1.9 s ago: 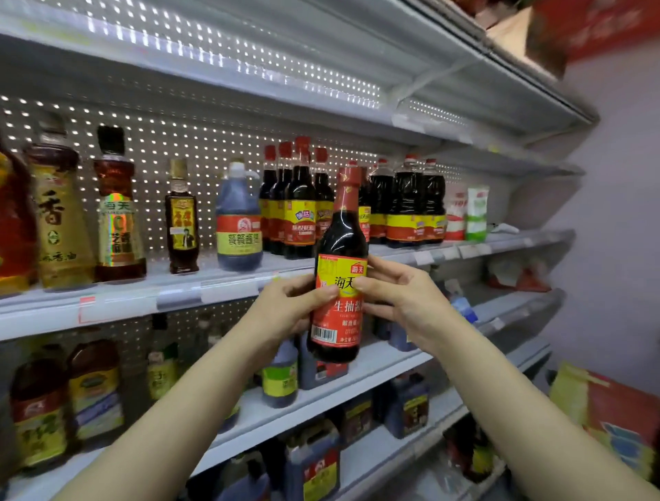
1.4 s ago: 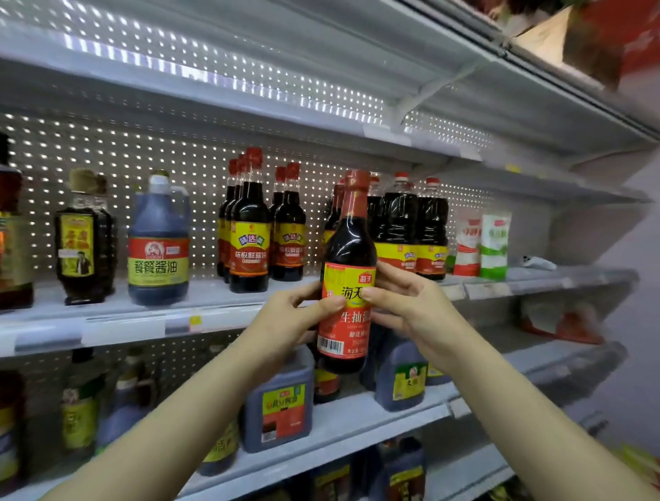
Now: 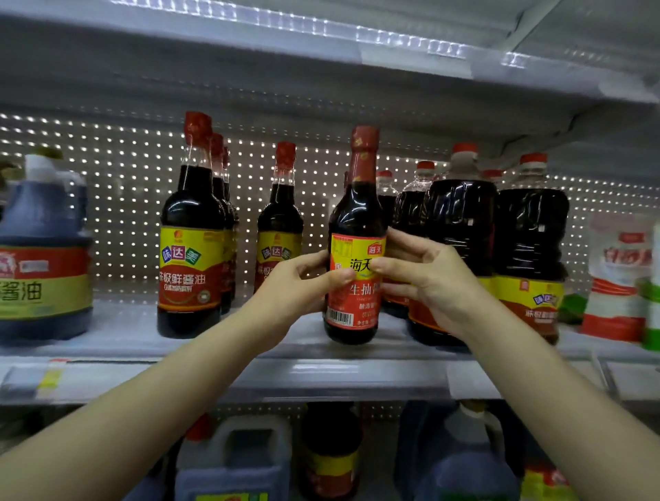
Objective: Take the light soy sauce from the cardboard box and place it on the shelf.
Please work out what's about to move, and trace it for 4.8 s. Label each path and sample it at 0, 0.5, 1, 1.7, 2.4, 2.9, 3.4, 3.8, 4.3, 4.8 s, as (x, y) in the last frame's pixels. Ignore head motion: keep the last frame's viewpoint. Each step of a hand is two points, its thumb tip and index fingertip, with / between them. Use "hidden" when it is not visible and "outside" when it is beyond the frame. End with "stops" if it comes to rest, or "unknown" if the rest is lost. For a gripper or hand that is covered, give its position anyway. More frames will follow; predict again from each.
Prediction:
light soy sauce bottle with red and yellow label: (357, 246) (353, 261) (352, 261) (355, 262) (355, 261) (358, 259) (358, 259) hidden hidden hidden
left hand: (352, 272)/(354, 254) (352, 284)/(349, 267) (348, 291)/(345, 273) (348, 290)/(342, 270) (349, 287)/(329, 247) (318, 268)/(298, 230) outside unknown
right hand: (373, 267)/(374, 229) (369, 278)/(368, 245) (368, 287)/(366, 250) (366, 296)/(360, 266) (362, 297)/(370, 257) (385, 287)/(392, 240) (135, 345)/(140, 275) unknown

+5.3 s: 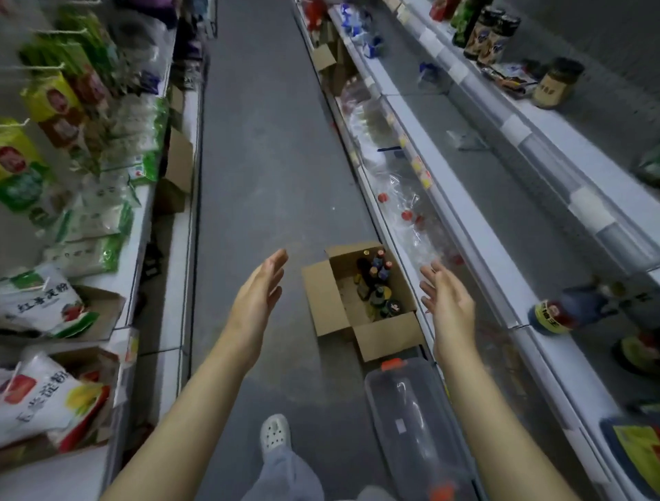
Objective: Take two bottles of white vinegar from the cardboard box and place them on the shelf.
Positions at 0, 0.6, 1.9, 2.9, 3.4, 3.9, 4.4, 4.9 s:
white vinegar bottle with green cap: (388, 310) (388, 310) (379, 307) (382, 286) (432, 173) (488, 48) outside hidden
white vinegar bottle with green cap: (376, 300) (376, 300) (378, 293) (367, 277) (393, 160) (425, 1) outside hidden
left hand: (268, 260)/(284, 249) (349, 211)/(354, 214) (377, 296)/(383, 288) (369, 279)/(375, 273) (408, 154)/(409, 153) outside outside unknown
right hand: (439, 274)/(433, 262) (428, 252)/(427, 250) (381, 312)/(387, 310) (383, 287)/(388, 295) (449, 178)/(452, 174) (538, 7)/(536, 15) outside unknown

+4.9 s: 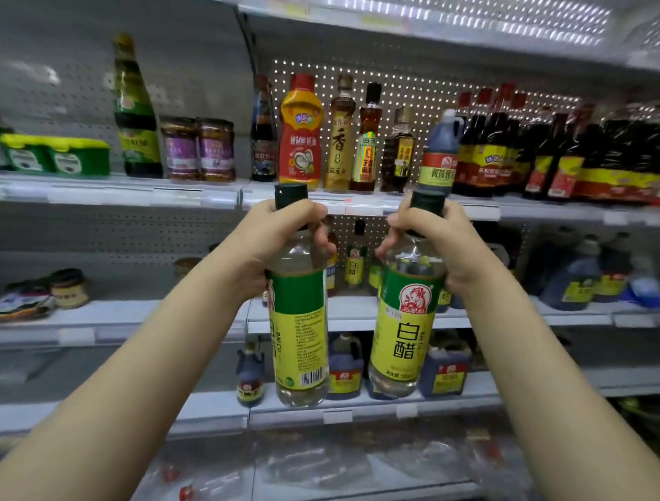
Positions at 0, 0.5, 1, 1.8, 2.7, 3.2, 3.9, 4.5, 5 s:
white vinegar bottle with green cap: (408, 302) (456, 273) (538, 283) (399, 275) (367, 265) (366, 267) (365, 267) stops
white vinegar bottle with green cap: (298, 302) (362, 270) (430, 289) (350, 304) (343, 287) (343, 290) (346, 289) stops
left hand: (327, 212)/(320, 225) (399, 199)/(393, 209) (451, 227)/(446, 239) (367, 259)/(371, 265) (352, 262)/(358, 250) (353, 263)/(356, 250) (357, 264)/(358, 264) (356, 266)/(358, 267) (357, 265)/(360, 262)
right hand: (386, 220)/(399, 226) (437, 197)/(450, 209) (520, 226)/(529, 233) (383, 237)/(389, 244) (353, 247)/(358, 250) (353, 248)/(357, 242) (361, 245)/(357, 232) (361, 242)/(362, 233) (359, 239)/(361, 237)

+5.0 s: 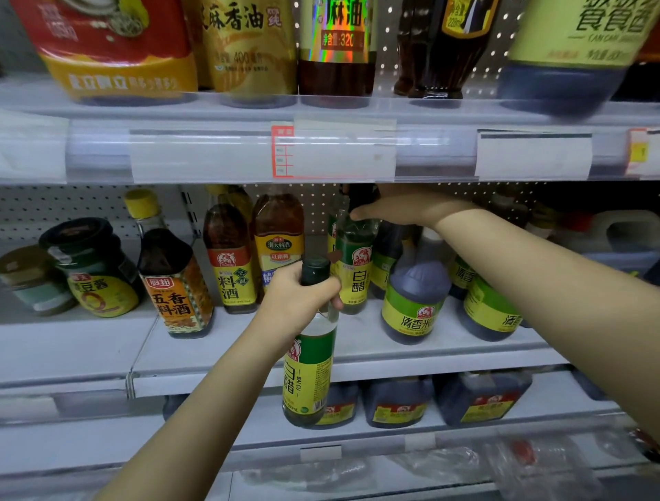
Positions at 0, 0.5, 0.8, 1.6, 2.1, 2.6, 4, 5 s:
white vinegar bottle with green cap: (356, 255) (354, 256) (348, 220) stops
white vinegar bottle with green cap: (310, 345) (309, 334) (304, 319) (306, 278) (307, 281) (309, 278) (342, 277) (350, 277)
left hand: (336, 281)/(338, 281) (339, 265)/(344, 266) (336, 236)/(330, 258) (335, 213)/(318, 201) (314, 281)/(290, 238) (298, 322)/(291, 285) (338, 320)/(328, 287) (348, 320)/(345, 292)
right hand: (344, 213)/(353, 201) (354, 212)/(363, 197) (369, 264)/(364, 244) (303, 322)/(327, 265) (308, 325)/(330, 272) (318, 328)/(327, 287) (360, 332)/(367, 314) (370, 327)/(370, 313)

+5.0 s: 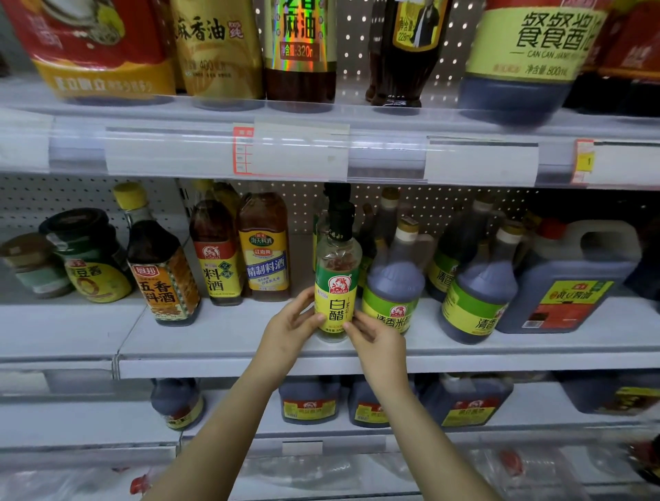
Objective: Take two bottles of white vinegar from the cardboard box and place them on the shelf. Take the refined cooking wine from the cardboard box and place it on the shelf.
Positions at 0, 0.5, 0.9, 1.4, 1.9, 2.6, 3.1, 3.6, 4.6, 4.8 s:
left hand: (324, 316)/(321, 288) (330, 326)/(328, 300) (329, 325)/(327, 295) (241, 339)/(258, 325) outside/(63, 489) unknown
right hand: (345, 324)/(347, 310) (348, 327)/(349, 318) (347, 326)/(349, 318) (348, 346)/(333, 337) (281, 456)/(258, 429) outside outside outside outside outside

